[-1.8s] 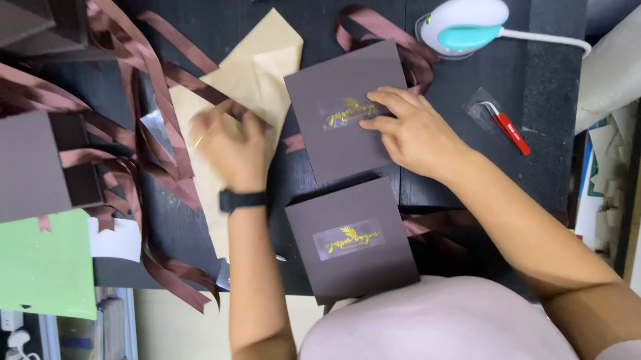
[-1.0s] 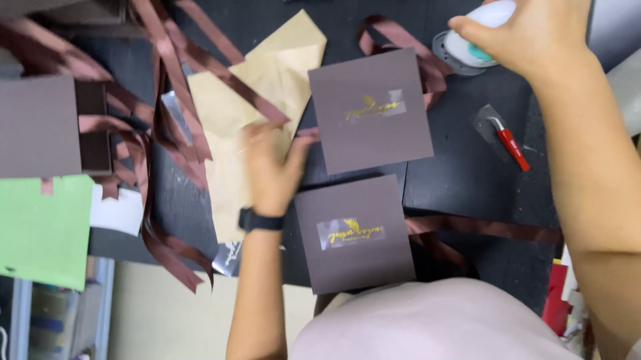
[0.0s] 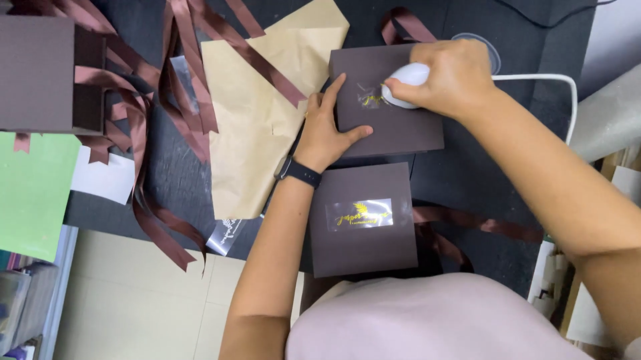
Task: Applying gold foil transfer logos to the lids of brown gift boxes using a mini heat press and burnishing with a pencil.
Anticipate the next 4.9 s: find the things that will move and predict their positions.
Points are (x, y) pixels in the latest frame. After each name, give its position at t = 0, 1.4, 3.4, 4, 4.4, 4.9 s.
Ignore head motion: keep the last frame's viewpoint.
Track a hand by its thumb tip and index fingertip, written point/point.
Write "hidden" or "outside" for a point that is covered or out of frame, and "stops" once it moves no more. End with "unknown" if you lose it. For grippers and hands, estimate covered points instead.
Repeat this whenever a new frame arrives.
white and teal mini heat press: (416, 85) (431, 90) hidden hidden hidden hidden
brown gift box with gold logo: (387, 100) (383, 101) (400, 132) stops
left hand: (370, 128)/(341, 74) (368, 130)/(340, 74) (344, 232)/(334, 202) (339, 231)/(334, 199) (341, 232)/(333, 199) (340, 233)/(341, 203)
right hand: (387, 83)/(419, 74) (404, 80)/(435, 73) (482, 108)/(482, 102) (391, 225)/(386, 201) (390, 202)/(385, 199) (390, 202)/(385, 208)

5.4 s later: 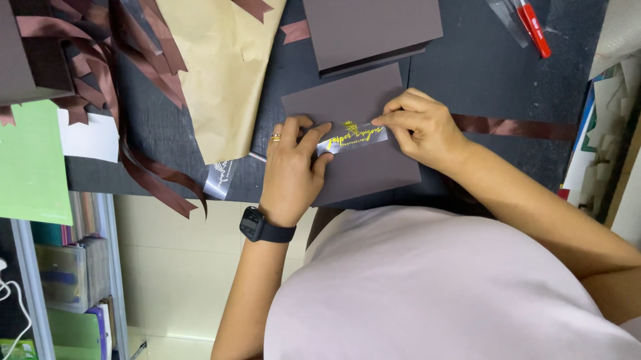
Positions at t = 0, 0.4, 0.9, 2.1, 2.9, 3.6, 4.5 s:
clear logo transfer film: (353, 135) (354, 136) (354, 137) (356, 133) (358, 135) (369, 136) (369, 129)
left hand: (328, 158)/(328, 128) (329, 155)/(333, 141) (329, 157)/(336, 147) (325, 148)/(341, 136) (319, 159)/(321, 172) (322, 160)/(336, 143) (337, 157)/(350, 135)
right hand: (384, 114)/(376, 123) (386, 121)/(379, 132) (387, 124)/(380, 134) (378, 123)/(374, 122) (356, 147)/(350, 141) (380, 146)/(372, 141) (371, 131)/(364, 123)

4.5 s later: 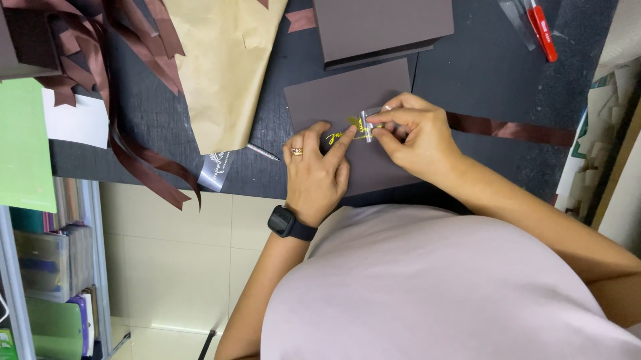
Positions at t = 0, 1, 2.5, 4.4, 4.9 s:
brown gift box with gold logo: (353, 129) (353, 129) (393, 178) stops
tan kraft paper sheet: (222, 50) (222, 50) (222, 50) outside outside
clear logo transfer film: (374, 125) (371, 119) (370, 131) (141, 115) (141, 115)
left hand: (339, 153)/(353, 130) (341, 153)/(358, 132) (331, 133)/(338, 102) (225, 70)/(200, 80) (152, 40)/outside
right hand: (376, 127)/(369, 118) (385, 111)/(368, 113) (393, 152)/(389, 158) outside unknown

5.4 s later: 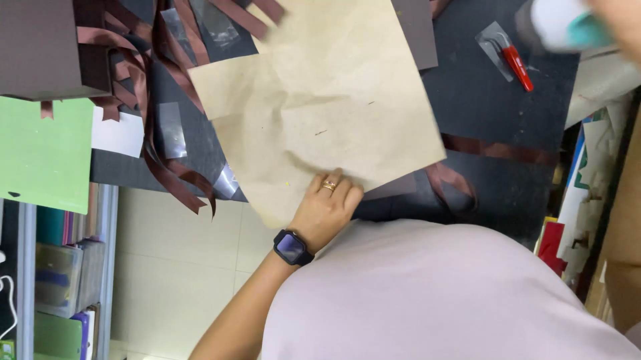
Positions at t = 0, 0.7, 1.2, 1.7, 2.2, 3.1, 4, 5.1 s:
white and teal mini heat press: hidden (361, 159) (341, 151) (360, 138) (375, 146) (370, 140) (341, 153) (385, 131)
tan kraft paper sheet: (320, 105) (316, 122) (306, 131) stops
left hand: (355, 190)/(356, 190) (351, 200)/(358, 184) (342, 202)/(352, 189) stops

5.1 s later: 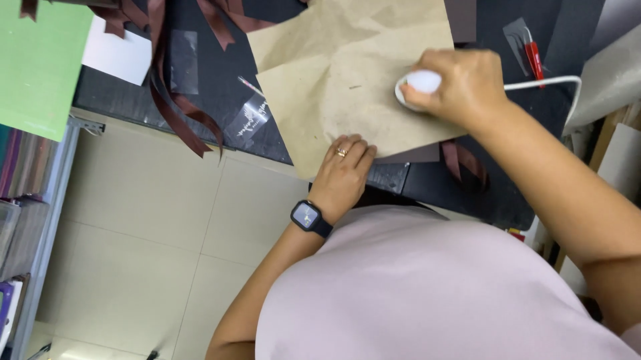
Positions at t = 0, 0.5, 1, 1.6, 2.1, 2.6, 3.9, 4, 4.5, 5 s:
white and teal mini heat press: (428, 87) (423, 94) (377, 112) hidden hidden hidden outside stops
brown gift box with gold logo: (415, 155) (415, 155) (415, 155) (415, 155) (415, 155) (415, 155) (453, 61) (423, 56) outside outside
tan kraft paper sheet: (353, 73) (353, 73) (356, 69) (395, 20) outside outside stops
left hand: (364, 160)/(374, 148) (367, 163)/(374, 149) (368, 161)/(374, 150) (365, 69)/(359, 84) outside (310, 115)/(295, 110) (414, 91)/(370, 10) (388, 60)/outside outside outside
right hand: (404, 86)/(420, 74) (395, 95)/(413, 83) (354, 107)/(371, 95) (418, 33)/(426, 12) (426, 30)/outside (409, 100)/(410, 43) (504, 101)/(506, 40) (460, 104)/(442, 61) outside (297, 74)/(280, 65)

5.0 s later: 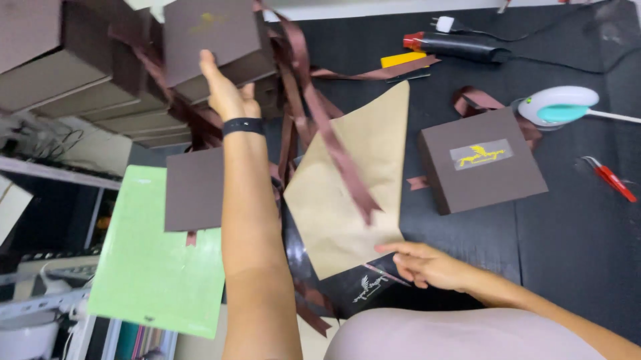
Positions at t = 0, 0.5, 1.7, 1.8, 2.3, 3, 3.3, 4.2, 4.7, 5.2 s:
brown gift box with gold logo: (483, 160) (483, 160) (547, 246) (552, 249) (539, 244) (547, 239) (548, 239) (545, 236) (551, 235) (550, 236)
clear logo transfer film: (482, 155) (482, 155) (482, 155) (482, 155) (526, 237) (538, 237) (542, 238) (546, 240) (545, 246) (543, 237)
left hand: (200, 45)/(216, 78) (412, 152)/(388, 144) (517, 263)/(509, 223) (514, 260)/(511, 225) (512, 261)/(506, 227) (523, 246)/(527, 245) (529, 252)/(536, 251) (565, 273)/(567, 273) (555, 277)/(539, 259) (515, 253)/(534, 226)
right hand: (399, 257)/(380, 247) (525, 175)/(552, 159) (575, 239)/(581, 219) (578, 239)/(589, 212) (598, 221)/(601, 199) (570, 239)/(566, 221) (570, 239)/(565, 221) (552, 258)/(548, 242) (553, 248)/(547, 236) (552, 253)/(540, 249)

